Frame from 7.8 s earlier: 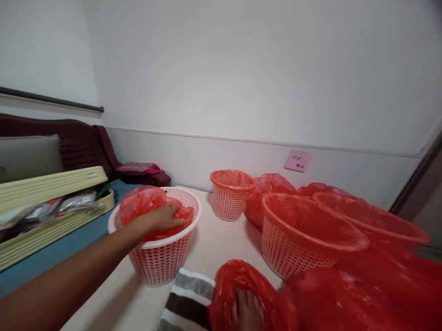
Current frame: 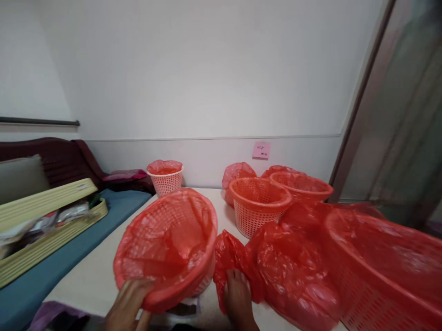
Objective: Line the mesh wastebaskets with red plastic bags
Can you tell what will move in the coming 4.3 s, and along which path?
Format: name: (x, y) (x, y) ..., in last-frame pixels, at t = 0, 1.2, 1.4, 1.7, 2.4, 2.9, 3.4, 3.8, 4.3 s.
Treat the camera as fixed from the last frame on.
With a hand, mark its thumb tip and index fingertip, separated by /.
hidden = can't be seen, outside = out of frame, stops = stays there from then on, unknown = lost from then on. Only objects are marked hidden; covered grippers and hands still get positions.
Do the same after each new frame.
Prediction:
white mesh wastebasket: (169, 253) (181, 255) (188, 251) (186, 256) (180, 261) stops
red plastic liner bag: (169, 244) (183, 245) (190, 241) (192, 236) (191, 234) (192, 239) (194, 234) (198, 230) (189, 223)
crumpled red plastic bag: (233, 262) (230, 288) stops
right hand: (230, 283)/(225, 277) (235, 254)/(230, 253) (238, 251)/(239, 255) (242, 248)/(244, 257) (223, 266)/(227, 241) (244, 243)/(235, 240) (237, 237)/(232, 230) (251, 209)/(245, 206) (227, 243)/(220, 238)

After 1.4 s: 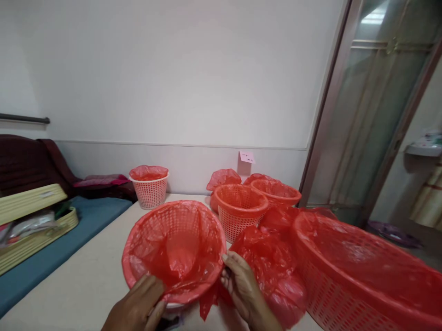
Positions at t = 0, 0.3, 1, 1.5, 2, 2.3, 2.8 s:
white mesh wastebasket: (175, 256) (174, 260) (169, 264) stops
red plastic liner bag: (175, 248) (178, 243) (178, 240) (178, 245) (180, 241) (184, 236) (177, 228)
right hand: (222, 254)/(223, 258) (225, 251)/(226, 260) (207, 270)/(211, 245) (227, 246)/(219, 244) (220, 242)/(216, 235) (233, 214)/(228, 212) (211, 245)/(205, 241)

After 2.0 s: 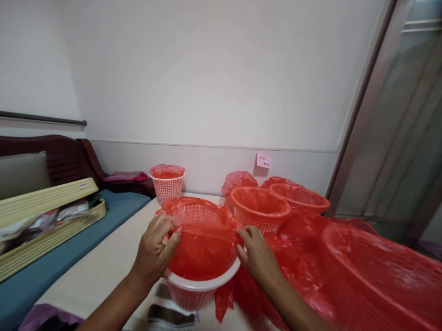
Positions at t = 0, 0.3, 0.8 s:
red plastic liner bag: (200, 239) (205, 235) (202, 227)
left hand: (177, 229)/(178, 235) (178, 225)/(175, 234) (216, 258)/(211, 271)
right hand: (240, 244)/(235, 237) (254, 217)/(248, 215) (237, 247)/(232, 242)

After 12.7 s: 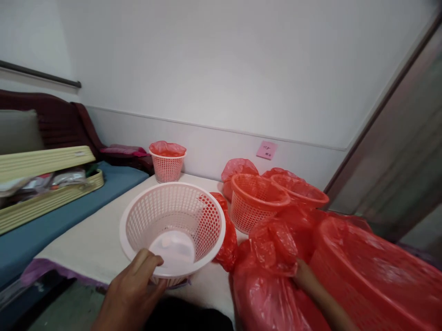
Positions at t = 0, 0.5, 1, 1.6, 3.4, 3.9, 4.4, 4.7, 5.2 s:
white mesh wastebasket: (173, 234) (175, 233) (175, 233) (173, 242) hidden (164, 244) stops
large bulging red plastic bag: hidden hidden (231, 185) (170, 204) hidden (161, 228) (156, 221) (156, 219) (162, 220)
striped folded towel: hidden hidden hidden hidden (230, 283) (249, 278) (276, 271) stops
left hand: (160, 272)/(163, 266) (158, 271)/(164, 266) (160, 273)/(166, 270) (169, 271)/(172, 268) unknown

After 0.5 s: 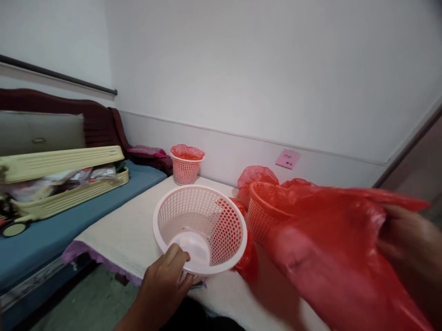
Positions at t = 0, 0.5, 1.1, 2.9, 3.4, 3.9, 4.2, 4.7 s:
white mesh wastebasket: (200, 234) (198, 233) (197, 242) hidden (189, 243) stops
large bulging red plastic bag: hidden (261, 194) (203, 206) hidden (187, 227) (183, 220) stops
striped folded towel: hidden hidden hidden (250, 293) (273, 291) (306, 289) stops
left hand: (183, 268)/(189, 263) (184, 270)/(191, 268) (193, 269)/(196, 267) unknown

